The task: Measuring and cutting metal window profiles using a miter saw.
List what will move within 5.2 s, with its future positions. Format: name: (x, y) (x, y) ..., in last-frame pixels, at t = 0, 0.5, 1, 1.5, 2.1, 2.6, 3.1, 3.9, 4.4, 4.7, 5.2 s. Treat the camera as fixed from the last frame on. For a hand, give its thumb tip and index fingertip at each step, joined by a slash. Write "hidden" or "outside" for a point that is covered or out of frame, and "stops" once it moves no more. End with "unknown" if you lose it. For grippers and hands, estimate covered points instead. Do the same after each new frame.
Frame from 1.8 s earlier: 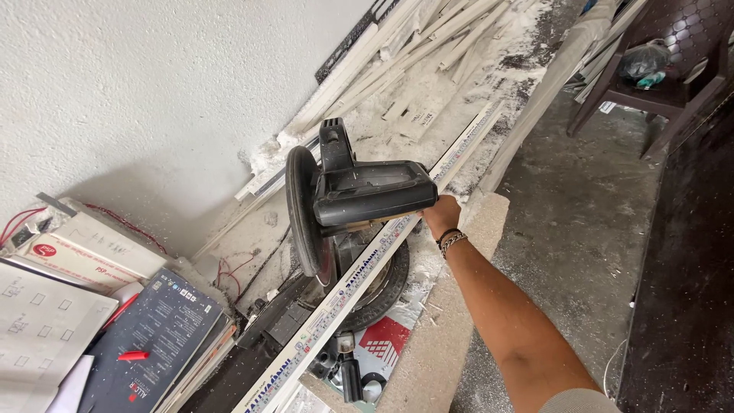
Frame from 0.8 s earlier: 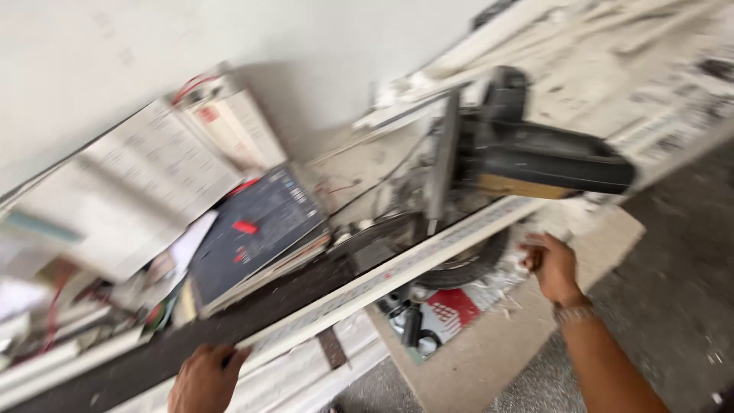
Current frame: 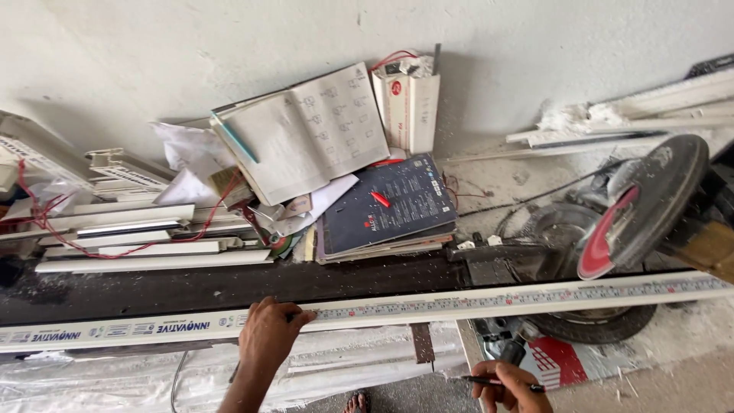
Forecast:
black marker with red end: (502, 382) (452, 384) (434, 388) (437, 392) (450, 395) (450, 380) (509, 337) (479, 385) (516, 331) (462, 329) (413, 334)
right hand: (505, 363)/(480, 374) (467, 373)/(449, 372) (448, 376)/(434, 377) (451, 381)/(434, 381) (457, 385)/(441, 386) (454, 380)/(438, 371) (487, 331)/(471, 308) (454, 376)/(442, 368) (492, 320)/(490, 309) (439, 321)/(438, 315) (392, 324)/(393, 324)

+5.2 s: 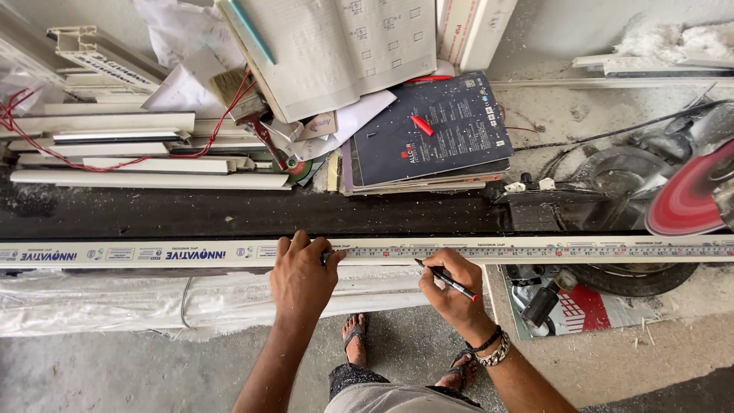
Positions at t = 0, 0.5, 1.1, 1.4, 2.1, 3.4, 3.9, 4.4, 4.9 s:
tape measure: (325, 256) (322, 254) (309, 251) (305, 250) (302, 251) (305, 250) (303, 252) (305, 252) (327, 255)
black marker with red end: (448, 281) (445, 280) (404, 278) (395, 276) (390, 276) (392, 334) (420, 332) (423, 334) (443, 337)
right hand: (425, 269)/(426, 269) (421, 269)/(422, 269) (381, 266)/(384, 269) (373, 265)/(374, 264) (369, 264)/(372, 265) (370, 330)/(368, 322) (398, 314)/(392, 330) (403, 319)/(397, 342) (428, 325)/(416, 345)

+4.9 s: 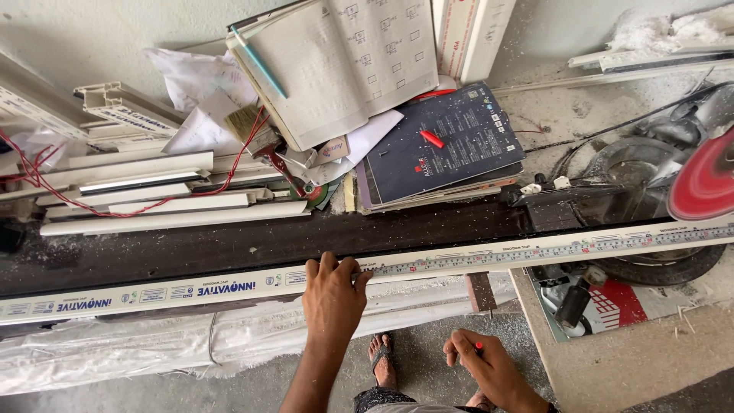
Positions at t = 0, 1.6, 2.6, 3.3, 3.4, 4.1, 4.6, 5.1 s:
long white window profile with blue lettering: (378, 267) (378, 267) (479, 244) (566, 215) (570, 216) (581, 215) stops
tape measure: (356, 276) hidden (663, 360) stops
black marker with red end: (475, 346) hidden outside outside outside outside outside outside
miter saw: (694, 181) (694, 181) (694, 181) outside outside outside outside outside
left hand: (371, 274)/(354, 275) (552, 328)/(538, 344) (347, 267)/(326, 249) (528, 228)/(552, 214) (535, 230)/(555, 216) (552, 226)/(576, 209) (557, 231)/(579, 213) (561, 227)/(579, 212)

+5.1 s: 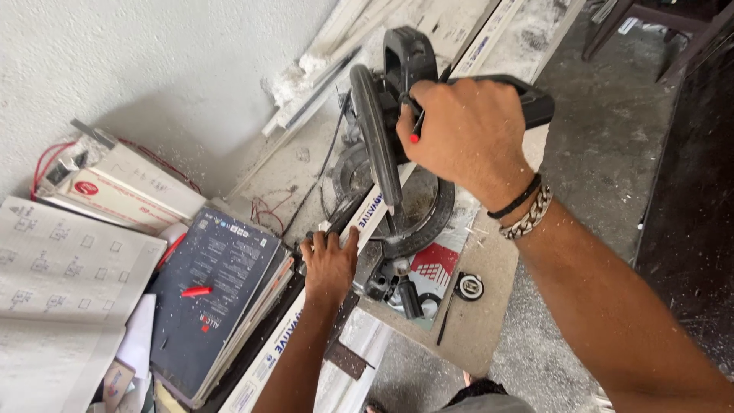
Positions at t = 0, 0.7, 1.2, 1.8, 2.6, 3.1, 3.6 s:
long white window profile with blue lettering: (364, 220) (366, 222) (367, 219) (369, 221) (365, 221) (364, 219) (318, 291)
black marker with red end: (423, 115) (426, 122) (429, 136) (431, 181) (435, 211) (440, 214) hidden
miter saw: (399, 126) (403, 132) (406, 141) (414, 154) (417, 157) (414, 156) hidden
left hand: (350, 250)/(352, 228) (350, 249)/(354, 227) (353, 248)/(354, 225) (355, 247)/(358, 223) (356, 249)/(357, 227) (356, 249)/(356, 225) (394, 262)/(397, 235)
right hand: (407, 113)/(430, 122) (412, 112)/(431, 120) (415, 123)/(432, 133) (424, 162)/(435, 153) (429, 193)/(433, 169) (427, 200)/(430, 177) unknown

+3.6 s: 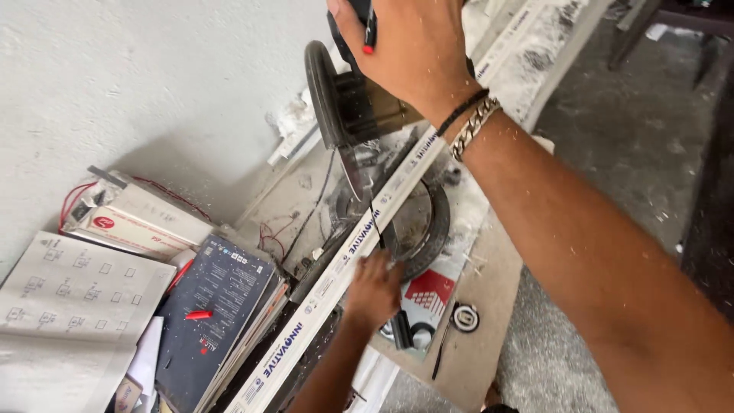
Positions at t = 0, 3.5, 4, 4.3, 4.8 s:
long white window profile with blue lettering: (315, 310) hidden outside outside (332, 380)

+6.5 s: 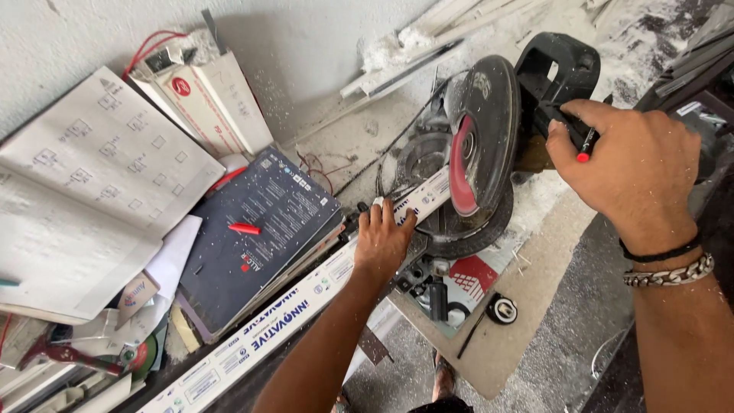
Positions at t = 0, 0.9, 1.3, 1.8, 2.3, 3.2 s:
long white window profile with blue lettering: (310, 298) (295, 304) (292, 311) (288, 315) stops
black marker with red end: (593, 135) (587, 147) (583, 160) (586, 168) (573, 194) (554, 228)
miter saw: (516, 138) (506, 145) (500, 157) (498, 163) (496, 167) (493, 173)
right hand: (559, 126)/(575, 110) (555, 132)/(566, 124) (565, 155)/(563, 136) (571, 162)/(565, 149) (561, 179)/(559, 165) (543, 203)/(548, 184)

